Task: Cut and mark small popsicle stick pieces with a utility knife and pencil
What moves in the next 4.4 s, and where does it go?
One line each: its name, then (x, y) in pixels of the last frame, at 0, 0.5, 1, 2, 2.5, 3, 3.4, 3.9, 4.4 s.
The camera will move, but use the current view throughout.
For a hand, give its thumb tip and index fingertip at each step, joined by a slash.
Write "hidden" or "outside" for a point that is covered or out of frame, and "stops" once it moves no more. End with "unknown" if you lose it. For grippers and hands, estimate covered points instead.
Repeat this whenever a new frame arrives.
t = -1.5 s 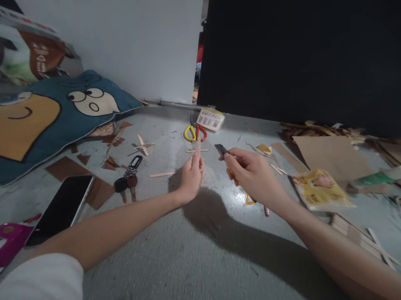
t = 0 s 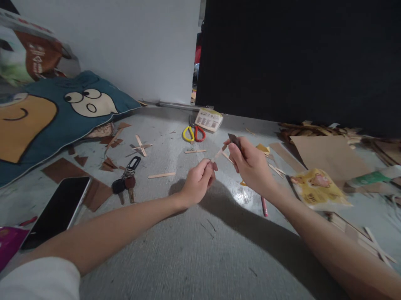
yellow and black utility knife: (240, 154) (242, 167) (256, 177) (279, 186) (278, 185) (265, 185) (262, 189) stops
small wooden popsicle stick piece: (217, 155) (218, 164) (222, 190) (223, 191) (223, 189) stops
left hand: (214, 162)/(214, 173) (220, 170)/(215, 184) (215, 180)/(219, 173) (223, 192)/(224, 181) (227, 203)/(226, 179) stops
right hand: (229, 145)/(228, 149) (221, 154)/(232, 165) (233, 160)/(231, 157) (265, 170)/(259, 162) (255, 174)/(249, 173) (249, 186)/(238, 184) (246, 190)/(236, 188) stops

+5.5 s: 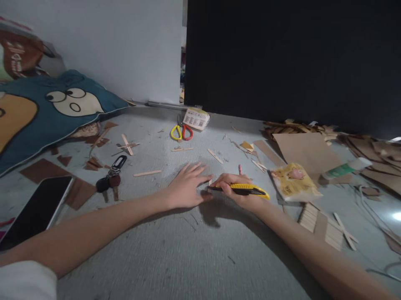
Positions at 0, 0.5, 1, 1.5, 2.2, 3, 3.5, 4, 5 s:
yellow and black utility knife: (242, 189) (245, 195) (240, 194) (241, 195) (238, 198) (237, 201) (241, 200) (240, 198) (240, 197)
left hand: (213, 198)/(213, 178) (213, 199)/(213, 178) (217, 194)/(208, 178) (217, 195)/(209, 177) (212, 198)/(211, 191) (204, 202)/(213, 199) (204, 204)/(216, 194) (204, 206)/(215, 193) (204, 202)/(215, 191)
right hand: (219, 183)/(214, 189) (225, 188)/(217, 190) (221, 187)/(217, 188) (223, 185)/(219, 189) (221, 188)/(219, 192) (223, 192)/(217, 195) (225, 191)/(219, 193) (225, 188)/(220, 191) (224, 187)/(222, 192)

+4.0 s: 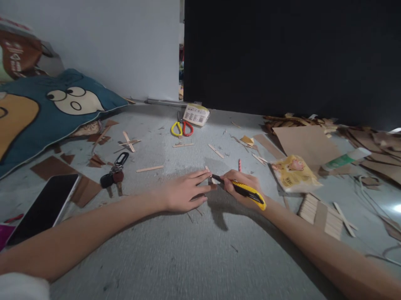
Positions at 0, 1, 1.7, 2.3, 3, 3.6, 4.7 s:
yellow and black utility knife: (241, 189) (241, 188) (239, 191) (246, 177) (240, 192) (241, 183) (247, 170)
right hand: (226, 181)/(221, 184) (225, 180)/(223, 184) (223, 180)/(226, 188) (232, 166)/(231, 175) (223, 183)/(222, 186) (223, 172)/(227, 182) (229, 163)/(228, 169)

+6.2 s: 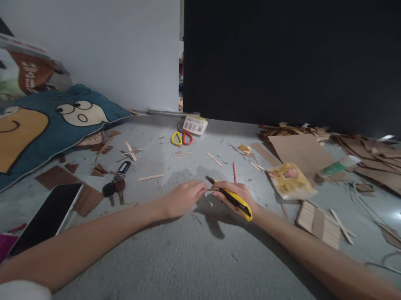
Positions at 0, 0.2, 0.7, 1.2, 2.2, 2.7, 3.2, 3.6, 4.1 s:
yellow and black utility knife: (232, 198) (233, 193) (235, 189) (234, 191) (242, 194) (235, 195) (233, 191) (227, 188) (231, 199)
small wooden popsicle stick piece: (209, 191) (209, 188) (203, 184) (204, 186) (204, 170) (203, 172) (212, 192) (203, 184) (198, 177)
left hand: (205, 190)/(205, 197) (206, 189)/(204, 196) (204, 185)/(200, 193) (205, 186)/(203, 195) (199, 177)/(198, 185) (200, 181)/(198, 186) (209, 199)/(205, 204) (204, 196)/(208, 167) (206, 187)/(202, 167)
right hand: (214, 192)/(213, 193) (212, 187)/(214, 191) (216, 181)/(217, 188) (215, 182)/(217, 189) (229, 185)/(223, 177) (224, 191)/(218, 178) (219, 185)/(216, 181) (215, 182)/(211, 172) (218, 193)/(216, 180)

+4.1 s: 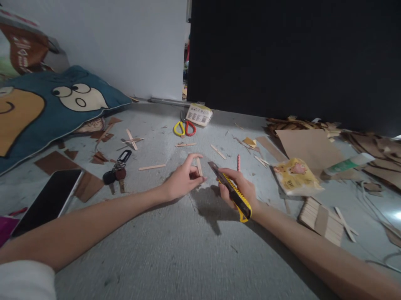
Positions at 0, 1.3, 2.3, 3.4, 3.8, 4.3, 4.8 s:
yellow and black utility knife: (233, 192) (227, 198) (229, 203) (228, 203) (224, 207) (226, 208) (229, 209)
left hand: (207, 179)/(204, 159) (206, 180)/(205, 163) (206, 182)/(208, 165) (206, 177)/(201, 175) stops
right hand: (220, 185)/(219, 172) (216, 191)/(210, 185) (218, 192)/(212, 186) (219, 191)/(211, 184) (217, 193)/(208, 189) (218, 194)/(208, 188) (219, 196)/(212, 188)

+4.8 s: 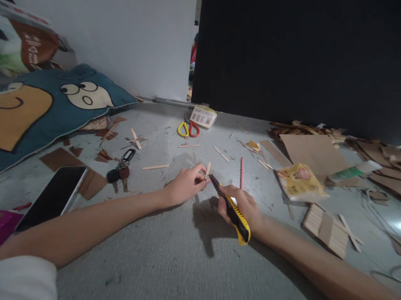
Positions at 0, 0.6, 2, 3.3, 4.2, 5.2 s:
yellow and black utility knife: (233, 212) (231, 209) (232, 205) (233, 205) (232, 205) (241, 186)
left hand: (208, 181)/(206, 178) (208, 181)/(207, 177) (211, 166)/(205, 176) stops
right hand: (222, 198)/(216, 190) (221, 196)/(215, 190) (220, 196)/(217, 186) (221, 196)/(218, 187) (220, 195)/(216, 186) (228, 181)/(227, 179)

